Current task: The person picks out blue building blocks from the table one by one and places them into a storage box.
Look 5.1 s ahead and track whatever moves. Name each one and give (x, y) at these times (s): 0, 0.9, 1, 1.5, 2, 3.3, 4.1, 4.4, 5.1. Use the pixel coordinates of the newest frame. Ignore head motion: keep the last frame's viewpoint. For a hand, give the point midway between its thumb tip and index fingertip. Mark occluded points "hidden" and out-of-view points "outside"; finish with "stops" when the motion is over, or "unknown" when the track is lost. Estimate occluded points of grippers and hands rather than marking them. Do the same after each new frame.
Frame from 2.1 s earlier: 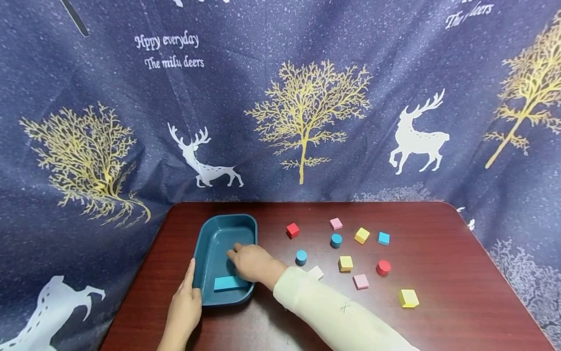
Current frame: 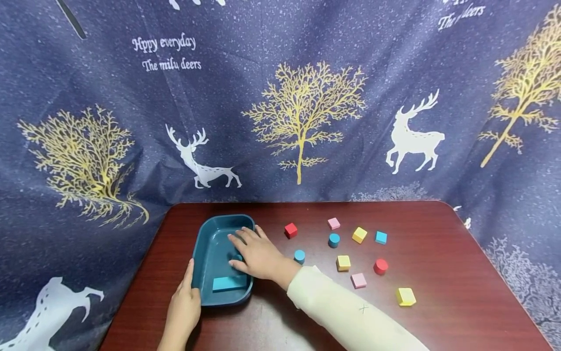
blue cylinder block: (299, 256) hidden hidden hidden hidden (297, 257) (295, 254) (292, 252) (287, 247)
right hand: (228, 249) (251, 237) (254, 236) (272, 231) (281, 243) (293, 256) (291, 255) (288, 251) (282, 246)

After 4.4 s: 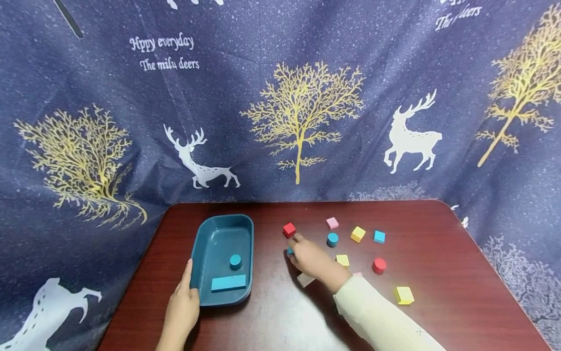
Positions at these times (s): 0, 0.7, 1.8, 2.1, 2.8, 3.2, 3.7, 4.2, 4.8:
blue cylinder block: (291, 252) (286, 246) (266, 242) (258, 244) (238, 253) hidden hidden hidden hidden
right hand: (287, 251) (281, 245) (261, 242) (252, 245) (233, 253) (222, 259) (212, 262) stops

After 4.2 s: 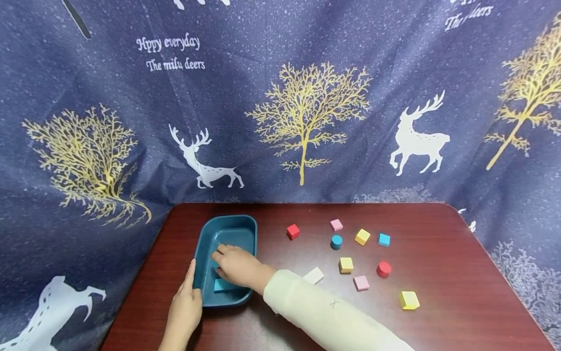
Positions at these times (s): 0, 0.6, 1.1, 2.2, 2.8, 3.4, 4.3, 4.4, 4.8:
right hand: (212, 265) (214, 266) (215, 271) (205, 262) (203, 255) unknown

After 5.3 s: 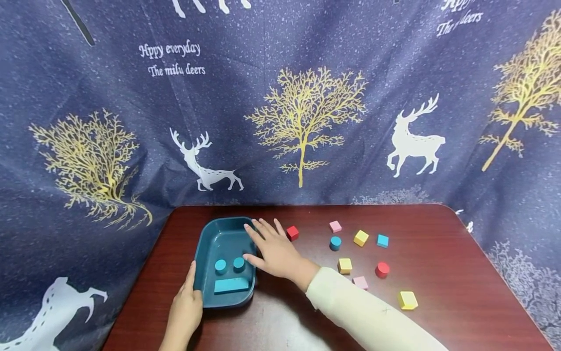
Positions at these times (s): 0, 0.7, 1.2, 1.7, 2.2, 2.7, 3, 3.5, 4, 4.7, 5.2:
blue cylinder block: (335, 243) (335, 243) (335, 243) (335, 243) hidden hidden hidden hidden (332, 243) (328, 238) (321, 234)
right hand: (243, 241) (271, 235) (287, 236) (300, 240) (312, 241) (322, 244) (327, 245) (333, 244) (334, 242) (327, 236) (319, 232)

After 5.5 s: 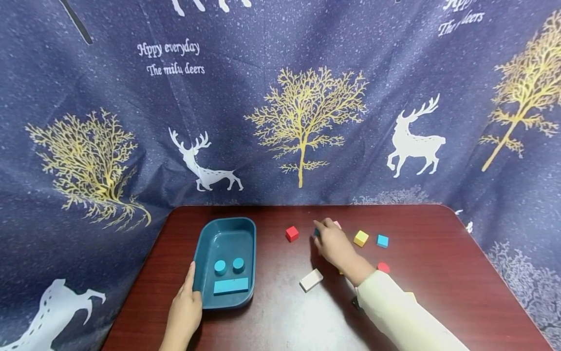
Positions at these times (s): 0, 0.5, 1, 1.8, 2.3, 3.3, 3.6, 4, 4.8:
blue cylinder block: (317, 233) (309, 230) (300, 229) (283, 229) (266, 231) (242, 242) hidden hidden hidden
right hand: (314, 230) (305, 226) (297, 228) (279, 229) (262, 229) (238, 243) (233, 245) stops

